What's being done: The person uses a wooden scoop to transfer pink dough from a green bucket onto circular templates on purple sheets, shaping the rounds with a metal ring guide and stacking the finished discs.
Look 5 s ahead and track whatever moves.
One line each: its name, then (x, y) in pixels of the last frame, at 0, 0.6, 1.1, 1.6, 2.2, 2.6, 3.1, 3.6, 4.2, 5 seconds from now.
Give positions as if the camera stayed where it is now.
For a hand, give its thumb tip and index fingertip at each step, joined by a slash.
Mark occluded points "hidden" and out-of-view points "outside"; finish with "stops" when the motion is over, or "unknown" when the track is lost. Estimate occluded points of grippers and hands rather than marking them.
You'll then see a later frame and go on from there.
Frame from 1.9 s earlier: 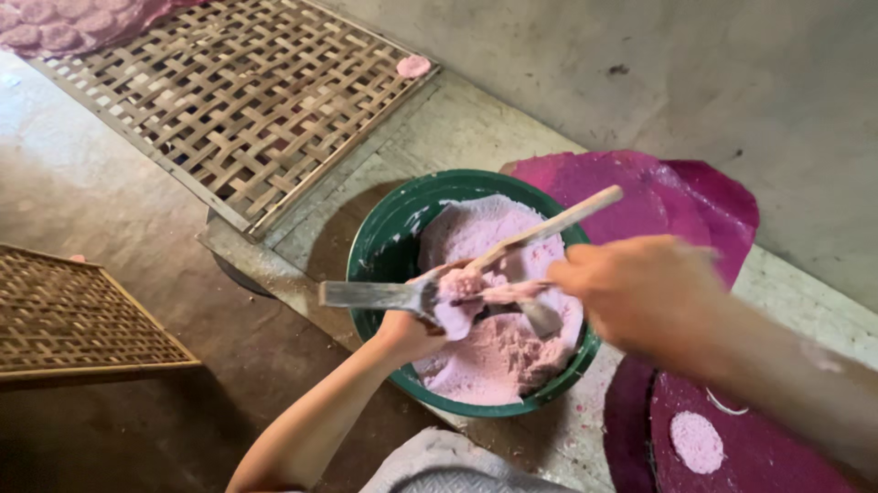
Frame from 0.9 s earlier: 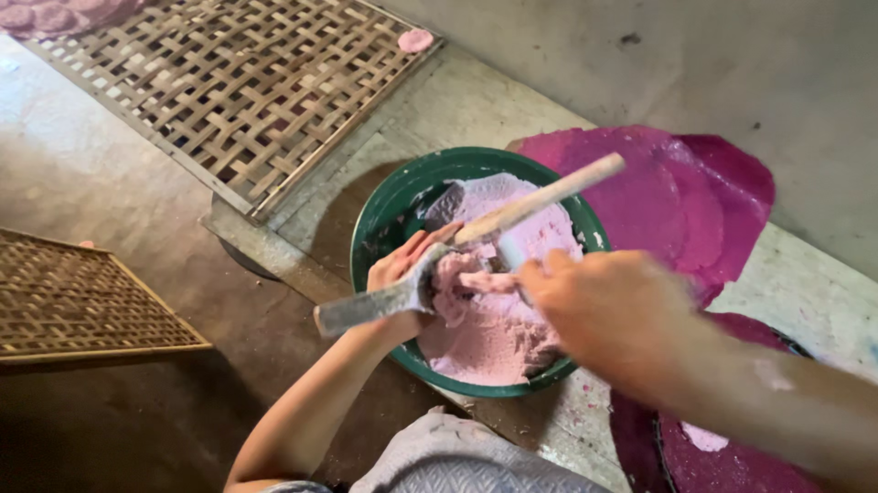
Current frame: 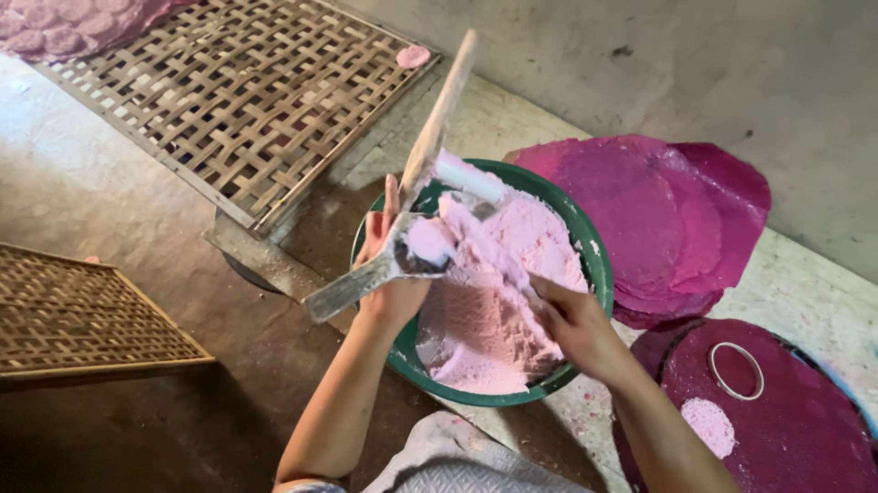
dough press base with brass cylinder: (412, 249) (429, 231) (663, 400) (806, 460) outside outside (808, 407) (819, 385) (789, 383) (785, 376)
wooden press plunger: (428, 157) (468, 142) outside outside outside outside outside outside (833, 378) (826, 369)
wooden dough scoop: (505, 268) (489, 313) stops
metal ring guide: (737, 371) (737, 371) (737, 371) (737, 371) (737, 371) (738, 375) (797, 369) stops
round black basket tray with purple sheet: (761, 418) (761, 418) (761, 418) (761, 418) (809, 451) (871, 414) stops
left hand: (432, 245)/(411, 208) (454, 270)/(454, 250) (686, 433)/(692, 400) outside (706, 382)/(684, 339) (712, 398)/(722, 392) (786, 320)/(786, 324) (776, 295)/(804, 273) (717, 270)/(740, 272) (721, 256)/(752, 263)
right hand: (525, 306)/(517, 281) (547, 309)/(537, 261) outside outside outside outside outside/(832, 467) outside outside/(863, 475) (868, 401)/(859, 467)

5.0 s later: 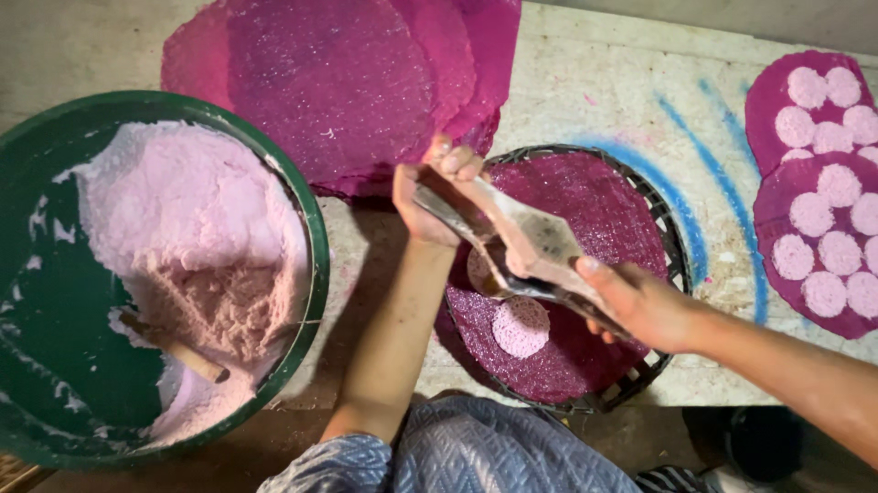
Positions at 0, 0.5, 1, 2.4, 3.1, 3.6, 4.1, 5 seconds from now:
dough press base with brass cylinder: (505, 268) (504, 245) (549, 236) (514, 214) (507, 200) (517, 197) (486, 188) (701, 277)
wooden press plunger: (538, 244) (544, 224) (618, 248) (540, 186) (535, 177) (542, 174) (524, 181) (739, 294)
metal ring guide: (494, 271) (494, 271) (494, 276) (511, 226) (511, 226) (511, 226) (511, 226) (541, 212)
left hand: (401, 159)/(435, 153) (416, 135)/(442, 139) (487, 303)/(481, 221) (395, 105)/(434, 121) (411, 103)/(430, 120) (423, 112)/(440, 124) (406, 102)/(440, 112) (555, 253)/(538, 178)
right hand: (582, 257)/(594, 316) (586, 250)/(581, 286) (676, 312)/(595, 298) (579, 195)/(590, 243) (569, 189)/(584, 221) (579, 183)/(593, 218) (561, 194)/(557, 212) (761, 347)/(682, 325)

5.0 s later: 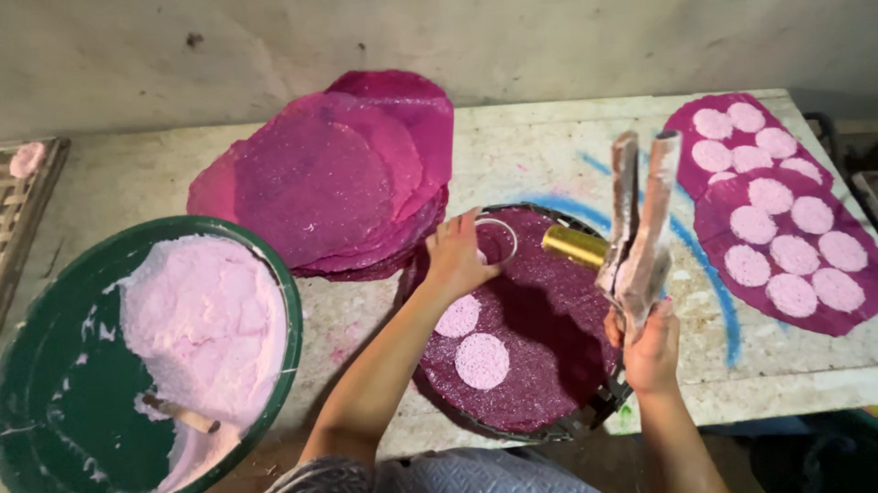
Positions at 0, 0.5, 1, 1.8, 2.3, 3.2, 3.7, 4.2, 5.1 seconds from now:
dough press base with brass cylinder: (610, 260) (521, 293) (360, 488) outside outside outside outside outside outside
wooden press plunger: (645, 267) (565, 290) outside outside outside outside outside outside outside
wooden dough scoop: (181, 412) (181, 412) (181, 412) (181, 412) (128, 402) (184, 380) (32, 406) (8, 455) outside
left hand: (502, 271)/(473, 212) (535, 332)/(553, 249) (369, 473)/(401, 400) (37, 431)/(50, 400) outside outside (7, 446)/outside (10, 479)/outside outside
right hand: (669, 307)/(614, 308) (593, 360)/(609, 334) outside/(427, 471) (69, 361)/(19, 312) (137, 395)/(144, 389) (209, 388)/(192, 369) (26, 400)/(30, 380) (67, 447)/(46, 440) outside

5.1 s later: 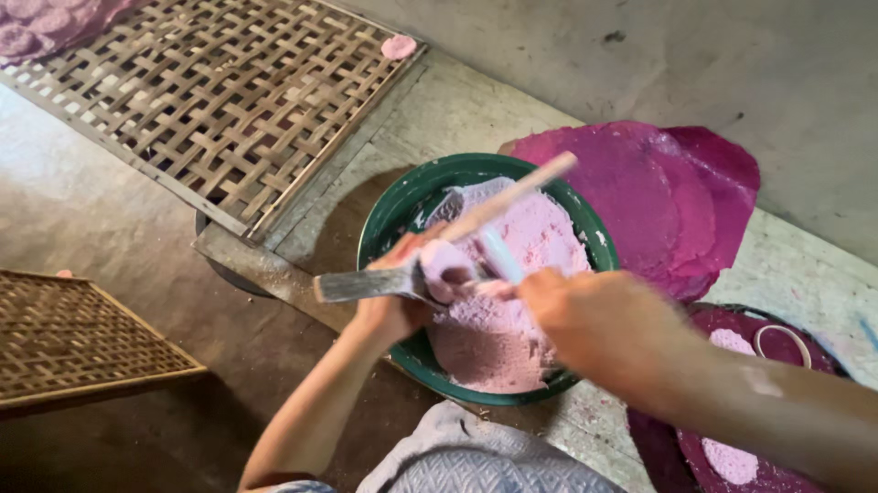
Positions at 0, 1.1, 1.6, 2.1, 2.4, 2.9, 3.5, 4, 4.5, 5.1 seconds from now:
dough press base with brass cylinder: (428, 278) (391, 229) (405, 219) (570, 347) (682, 393) (832, 482) outside outside (815, 428) (799, 372)
wooden press plunger: (480, 222) (418, 155) (418, 155) (739, 296) outside outside outside outside outside (855, 376)
wooden dough scoop: (497, 289) (459, 296) (474, 276) (485, 325) stops
round black basket tray with purple sheet: (771, 408) (771, 408) (771, 408) (771, 408) (771, 408) (771, 408) (729, 429) (786, 432) (823, 417) (823, 417)
left hand: (455, 284)/(446, 223) (424, 228)/(388, 173) (419, 235)/(387, 176) (580, 372)/(592, 346) (704, 430)/(699, 381) outside (677, 313)/(683, 306) (669, 401)/(665, 361) (811, 294)/outside (734, 255)/(762, 259)
right hand: (541, 306)/(534, 290) (492, 325)/(484, 299) (503, 309)/(498, 290) (783, 313)/(708, 231) outside outside outside outside outside/(819, 492) outside/(860, 448)

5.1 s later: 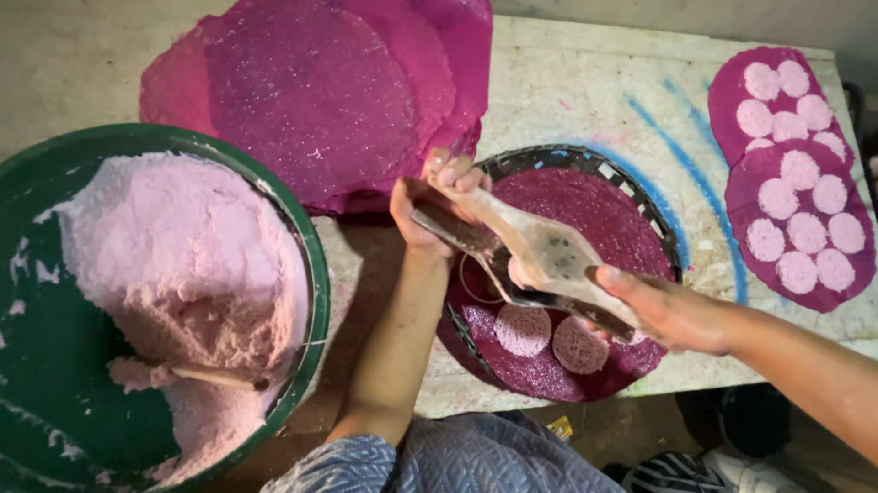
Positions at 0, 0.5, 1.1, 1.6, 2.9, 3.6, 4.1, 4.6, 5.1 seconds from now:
dough press base with brass cylinder: (505, 274) (501, 273) (479, 255) (499, 261) (646, 265) (525, 239) (539, 221) (529, 233) (534, 215)
wooden press plunger: (549, 255) (539, 253) (517, 244) (536, 244) (709, 296) (551, 213) (565, 199) (557, 212) (561, 197)
metal ring guide: (487, 275) (487, 275) (487, 275) (487, 275) (525, 241) stops
left hand: (393, 178)/(428, 167) (408, 181)/(435, 176) (391, 157)/(422, 162) (407, 149)/(435, 154) (532, 269)/(534, 177) (418, 135)/(450, 147) (452, 121)/(472, 140) (443, 137)/(463, 149) (444, 115)/(469, 130)
right hand: (600, 272)/(590, 300) (585, 268)/(589, 328) (558, 269)/(560, 310) (576, 265)/(581, 314) (750, 351)/(664, 318) (591, 219)/(602, 276) (603, 208)/(612, 243) (594, 215)/(612, 266) (595, 205)/(596, 236)

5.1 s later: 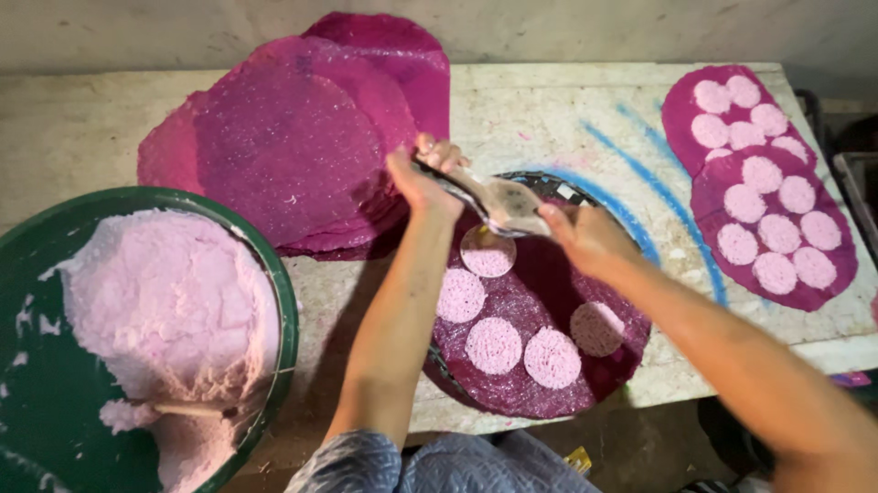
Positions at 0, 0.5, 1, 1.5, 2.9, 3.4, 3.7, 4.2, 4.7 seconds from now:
dough press base with brass cylinder: (491, 223) (580, 225) (698, 311) (687, 322) outside outside outside outside outside
wooden press plunger: (513, 204) (614, 233) (733, 319) (723, 329) (28, 411) outside outside outside outside
wooden dough scoop: (187, 409) (187, 409) (187, 409) (187, 409) (187, 409) (109, 405) (57, 408) (147, 461) (30, 423)
metal ring guide: (487, 251) (490, 256) (531, 274) (520, 313) stops
left hand: (397, 141)/(419, 152) (510, 286)/(467, 215) (540, 312)/(516, 239) (517, 352)/(510, 308) outside outside outside outside outside
right hand: (545, 208)/(556, 238) (645, 269)/(588, 286) (748, 374)/(672, 358) (739, 385)/(671, 360) (74, 369)/(39, 338) (154, 403)/(157, 391) (106, 389)/(121, 384) (158, 475)/(162, 463) (93, 407)/(71, 391)

